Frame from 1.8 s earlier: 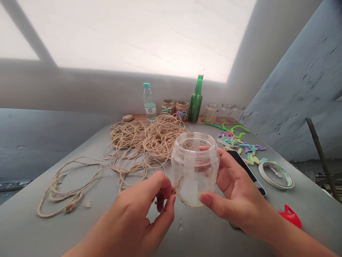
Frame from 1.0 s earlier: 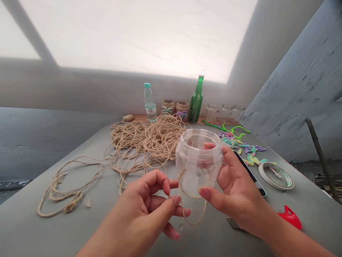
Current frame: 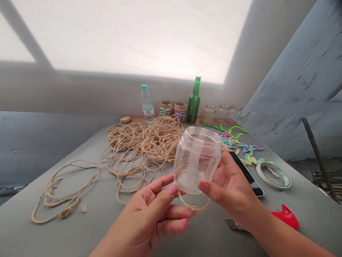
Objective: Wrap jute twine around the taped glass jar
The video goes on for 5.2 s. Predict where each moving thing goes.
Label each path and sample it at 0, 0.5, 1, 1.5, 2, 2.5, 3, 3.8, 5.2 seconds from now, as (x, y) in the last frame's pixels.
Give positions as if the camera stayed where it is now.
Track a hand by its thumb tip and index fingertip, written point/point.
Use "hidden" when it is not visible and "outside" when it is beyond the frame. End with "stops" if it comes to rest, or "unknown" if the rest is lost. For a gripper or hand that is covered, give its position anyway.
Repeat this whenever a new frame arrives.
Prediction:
taped clear glass jar: (197, 160) (196, 161) (194, 166) (193, 169) (196, 173) (189, 169) (177, 157) (179, 158) (179, 164)
jute twine strand: (190, 200) (192, 200) (190, 206) (192, 210) (192, 219) (187, 215) (183, 194) (185, 196) (184, 205)
left hand: (184, 185)/(178, 178) (188, 187)/(181, 178) (189, 193)/(187, 171) (188, 199)/(190, 168) (185, 203)/(190, 173) (180, 194)/(191, 167) (169, 175)/(183, 162) (164, 176)/(184, 166) (180, 197)/(192, 173)
right hand: (198, 183)/(203, 148) (200, 179)/(200, 150) (204, 179)/(195, 154) (204, 185)/(195, 155) (211, 206)/(198, 153) (215, 196)/(202, 148) (198, 185)/(197, 180) (202, 191)/(206, 197) (196, 205)/(200, 209)

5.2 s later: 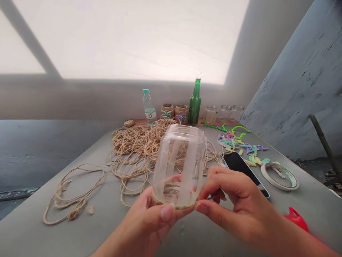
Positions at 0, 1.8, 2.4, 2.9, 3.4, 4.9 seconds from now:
taped clear glass jar: (180, 166) (184, 179) (182, 168) (174, 165) (178, 167) (183, 165)
jute twine strand: (184, 207) (186, 228) (189, 206) (186, 206) (183, 208) (181, 201)
left hand: (180, 200)/(192, 176) (169, 225)/(204, 193) (187, 199)/(187, 167) (169, 200)/(181, 171) (162, 191)/(181, 172) (164, 181)/(179, 164)

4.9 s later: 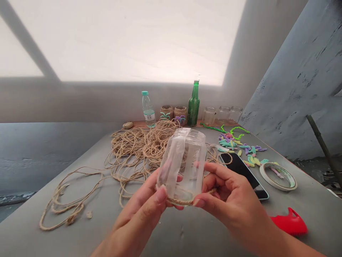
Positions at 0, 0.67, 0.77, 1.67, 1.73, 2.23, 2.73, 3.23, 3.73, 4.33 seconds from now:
taped clear glass jar: (182, 166) (156, 160) (156, 159) (163, 163) (163, 164) (166, 171) (168, 177) (167, 184) (169, 189) (172, 191)
jute twine strand: (181, 203) (177, 187) (177, 186) (176, 199) (176, 201) (178, 207) (175, 219) (170, 233) (170, 239) (169, 243)
left hand: (163, 183)/(178, 166) (158, 175)/(166, 161) (157, 173)/(166, 161) (159, 175)/(173, 164) (156, 176)/(174, 167) (157, 177)/(175, 169) (150, 182)/(176, 176) (148, 189)/(181, 178) (150, 188)/(185, 178) (146, 193)/(181, 171)
right hand: (191, 200)/(193, 166) (196, 193)/(193, 168) (196, 194)/(193, 186) (204, 217)/(204, 221) (204, 212)/(204, 217) (202, 200)/(204, 209) (198, 213)/(201, 220) (191, 220)/(198, 225) (190, 233)/(181, 184) (193, 248)/(180, 182)

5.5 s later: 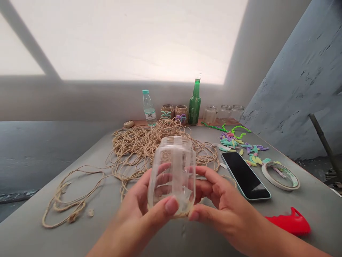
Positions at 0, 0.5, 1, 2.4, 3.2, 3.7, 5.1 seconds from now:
taped clear glass jar: (173, 177) (171, 174) hidden (168, 174) (169, 183) (192, 211) (183, 207)
jute twine strand: (180, 215) (174, 210) (171, 196) (167, 202) (166, 224) hidden outside
left hand: (178, 194)/(174, 164) (157, 174)/(178, 166) unknown
right hand: (188, 211)/(184, 170) (190, 207)/(186, 174) (193, 204)/(191, 184) (184, 212)/(180, 228) (200, 208)/(195, 180) (232, 206)/(195, 157) unknown

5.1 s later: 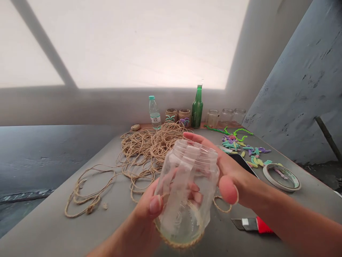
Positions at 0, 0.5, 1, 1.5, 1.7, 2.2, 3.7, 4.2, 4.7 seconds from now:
taped clear glass jar: (186, 193) (167, 164) (168, 168) (168, 172) (167, 172) (167, 172) hidden hidden hidden
jute twine strand: (180, 244) (170, 194) (172, 197) (170, 203) (170, 202) (172, 197) (228, 227) (214, 207) (206, 195)
left hand: (164, 197)/(192, 181) (150, 163)/(176, 162) (148, 167)/(179, 169) (148, 167)/(176, 167) (144, 166)/(174, 167) (145, 167)/(175, 163) unknown
right hand: (231, 190)/(183, 137) (198, 188)/(196, 190) (196, 189)/(197, 199) (194, 191)/(194, 208) (193, 191)/(197, 211) (193, 187)/(193, 206) (187, 214)/(184, 229) unknown

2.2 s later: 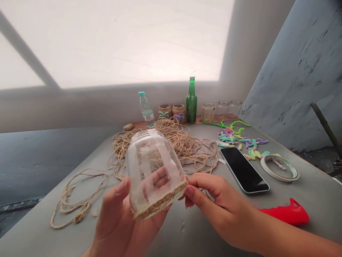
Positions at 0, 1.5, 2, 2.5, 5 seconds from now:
taped clear glass jar: (155, 173) hidden hidden hidden (161, 189)
jute twine strand: (162, 201) (223, 231) (209, 208) (201, 194) (177, 224)
right hand: (185, 188)/(187, 207) (176, 221)/(176, 236) unknown

